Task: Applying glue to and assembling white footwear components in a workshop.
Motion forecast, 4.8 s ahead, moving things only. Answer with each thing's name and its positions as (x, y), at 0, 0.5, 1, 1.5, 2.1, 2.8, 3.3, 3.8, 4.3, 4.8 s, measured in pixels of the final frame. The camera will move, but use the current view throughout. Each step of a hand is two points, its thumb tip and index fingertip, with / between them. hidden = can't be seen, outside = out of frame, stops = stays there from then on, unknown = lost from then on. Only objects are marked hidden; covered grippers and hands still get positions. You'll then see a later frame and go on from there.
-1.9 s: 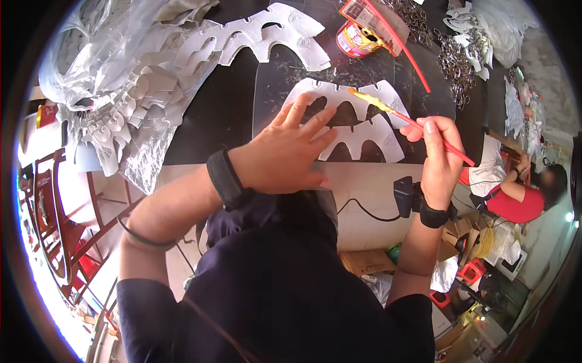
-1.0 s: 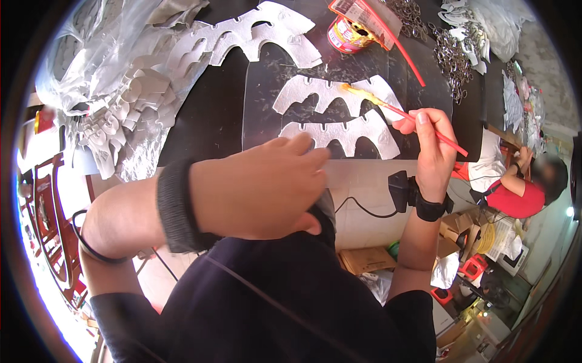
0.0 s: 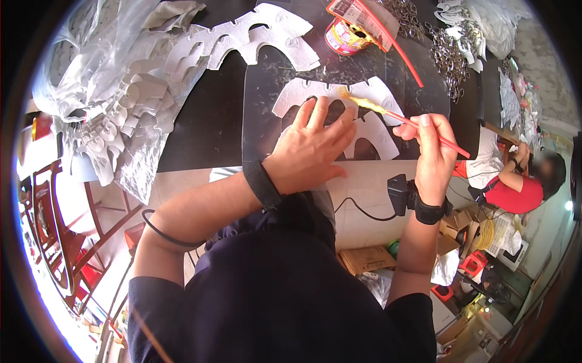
red-handled glue brush: (406, 121) (411, 119) (414, 121) (417, 119) (418, 118) (420, 115) (419, 121) (422, 130) (421, 117) (424, 127)
right hand: (425, 116)/(414, 118) (426, 120)/(419, 122) (426, 121)/(418, 121) (430, 118)/(422, 119) (428, 115)/(422, 119) (427, 120)/(425, 115) (426, 126)/(423, 121) (428, 131)/(426, 127) (426, 122)/(424, 119) (429, 122)/(426, 121)

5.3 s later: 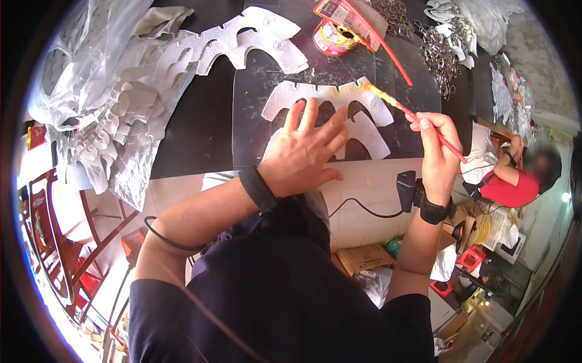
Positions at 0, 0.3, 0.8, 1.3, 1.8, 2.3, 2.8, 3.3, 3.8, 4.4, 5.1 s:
red-handled glue brush: (416, 119) (412, 122) (407, 123) (405, 124) (397, 121) (398, 113) (410, 124) (417, 121) (416, 115) (414, 116) (411, 118)
white shoe panel with metal rings: hidden hidden hidden hidden hidden (58, 146) (58, 146) (58, 146) (58, 146) (65, 136) (47, 182)
left hand: (338, 173)/(342, 130) (337, 173)/(342, 130) (337, 174)/(344, 130) (337, 174)/(344, 129) (337, 175)/(344, 129) (345, 177)/(349, 126) (344, 178)/(342, 127) (279, 217)/(263, 177) (65, 163)/(60, 166) (80, 138)/(75, 144) (53, 192)/(54, 198)
right hand: (426, 120)/(421, 118) (422, 123)/(417, 120) (415, 124)/(410, 121) (416, 126)/(411, 122) (410, 123)/(404, 121) (425, 122)/(416, 117) (440, 136)/(427, 128) (448, 138)/(432, 130) (446, 136)/(433, 123) stops

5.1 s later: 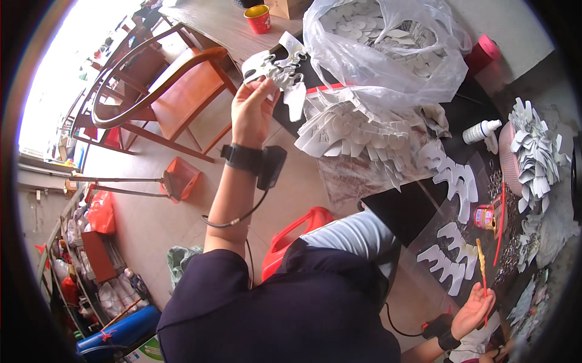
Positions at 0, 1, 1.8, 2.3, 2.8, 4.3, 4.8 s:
red-handled glue brush: (484, 280) (481, 291) (481, 285) (484, 287) (483, 285) (504, 258) (504, 243)
white shoe panel with metal rings: (280, 73) (418, 185) (417, 190) (426, 202) (426, 206) (429, 206) (437, 207)
left hand: (266, 82)/(260, 86) (411, 198)/(404, 161) (410, 201)/(406, 171) (416, 210)/(415, 179) (419, 216)/(418, 185) (420, 214)/(420, 185) (428, 217)/(428, 186)
right hand: (490, 298)/(489, 288) (483, 311)/(482, 302) (485, 310)/(486, 302) (488, 305)/(486, 297) (488, 304)/(486, 296) (510, 266)/(507, 262) (504, 243)/(504, 243)

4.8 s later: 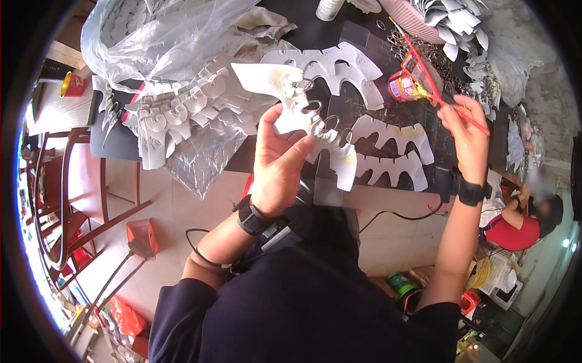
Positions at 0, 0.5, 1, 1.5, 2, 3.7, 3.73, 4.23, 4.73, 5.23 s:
white shoe panel with metal rings: (311, 123) (340, 153) (336, 156) (334, 155) (325, 151) (317, 156) (317, 156) (314, 153) (313, 136) (320, 142)
left hand: (308, 140)/(288, 104) (335, 163)/(319, 121) (340, 183)/(321, 125) (334, 170)/(313, 119) (333, 173)/(312, 130) (322, 164)/(298, 152) (322, 164)/(298, 153) (305, 156)/(288, 138) (295, 153)/(285, 134) (331, 169)/(307, 147)
right hand: (450, 109)/(452, 107) (367, 178)/(366, 164) (358, 174)/(359, 167) (355, 170)/(352, 158) (352, 154)/(353, 151) (340, 157)/(344, 155) (342, 155)/(344, 156) (366, 157)/(368, 132) (346, 155)/(352, 131) (354, 162)/(354, 155)

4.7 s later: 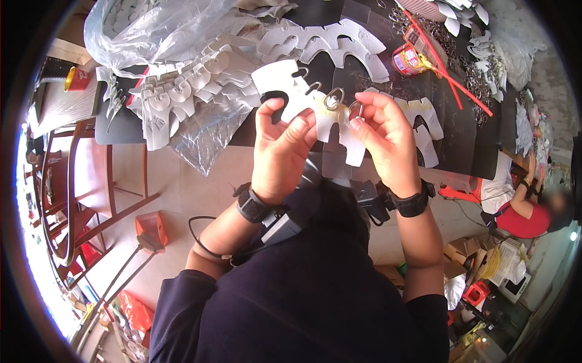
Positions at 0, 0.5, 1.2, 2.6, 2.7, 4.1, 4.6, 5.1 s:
white shoe panel with metal rings: (318, 104) (325, 111) (328, 120) (322, 120) (324, 119) (322, 118) stops
left hand: (300, 120)/(289, 103) (338, 138)/(312, 117) (346, 156)/(324, 129) (341, 156)/(323, 126) (342, 155)/(324, 126) (336, 157)/(323, 122) stops
right hand: (353, 124)/(358, 100) (362, 130)/(362, 123) (364, 146)/(363, 137) (359, 149)/(359, 131) (355, 153)/(354, 140) (348, 144)/(344, 136) (343, 147)/(347, 129) (345, 144)/(351, 130)

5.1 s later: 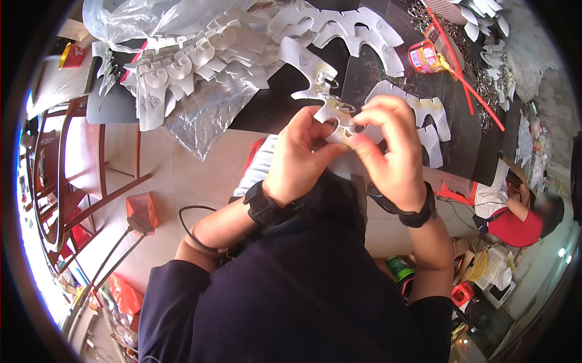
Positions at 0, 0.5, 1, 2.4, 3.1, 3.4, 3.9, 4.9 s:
white shoe panel with metal rings: (331, 107) (329, 106) (332, 108) (337, 112) (325, 100) (303, 108) (305, 123) (319, 135)
left hand: (343, 146)/(332, 114) (341, 146)/(330, 115) (342, 153)/(332, 122) (356, 136)/(348, 134) (350, 160)/(328, 92) (287, 103)/(298, 107) (317, 133)/(286, 91) (321, 151)/(303, 100)
right hand: (356, 137)/(366, 124) (355, 131)/(364, 118) (351, 132)/(356, 129) (383, 134)/(379, 135) (349, 116)/(351, 95) (333, 123)/(331, 108) (338, 132)/(329, 120) (336, 142)/(340, 136)

